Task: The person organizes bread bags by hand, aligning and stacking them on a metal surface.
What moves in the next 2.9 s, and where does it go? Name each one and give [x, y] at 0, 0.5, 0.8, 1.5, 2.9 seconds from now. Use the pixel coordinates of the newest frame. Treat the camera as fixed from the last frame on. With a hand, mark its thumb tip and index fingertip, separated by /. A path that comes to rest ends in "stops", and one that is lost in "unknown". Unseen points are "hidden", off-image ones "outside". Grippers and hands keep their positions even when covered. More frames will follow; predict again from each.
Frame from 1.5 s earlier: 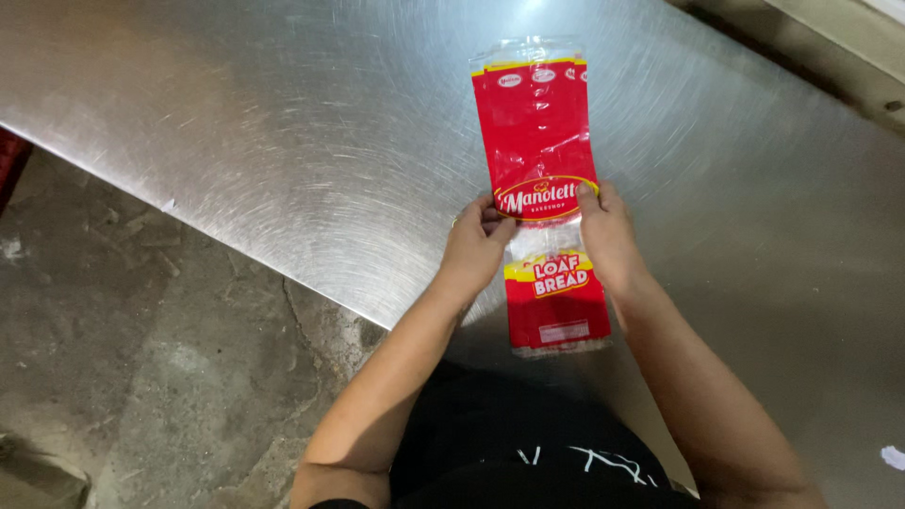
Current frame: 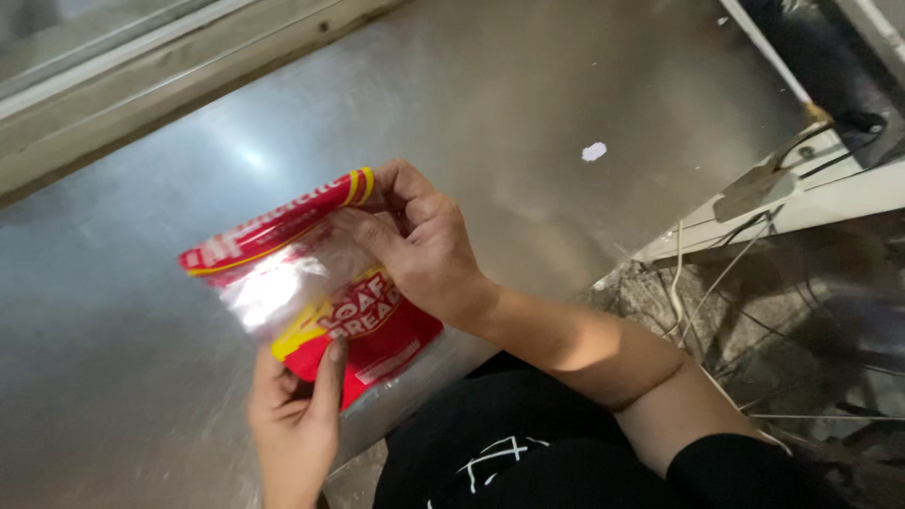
stack of red loaf bread bags: [322, 290] [323, 317] [296, 335] [262, 324] [366, 385]
small white paper scrap: [594, 151] [594, 151] [476, 174] [440, 175] [780, 232]
left hand: [336, 352]/[307, 314] [322, 342]/[310, 327] [292, 361]/[282, 350] [260, 345]/[245, 336] [364, 405]/[352, 393]
right hand: [349, 221]/[349, 200] [449, 226]/[447, 184] [482, 183]/[483, 156] [453, 178]/[457, 170] [802, 239]/[801, 227]

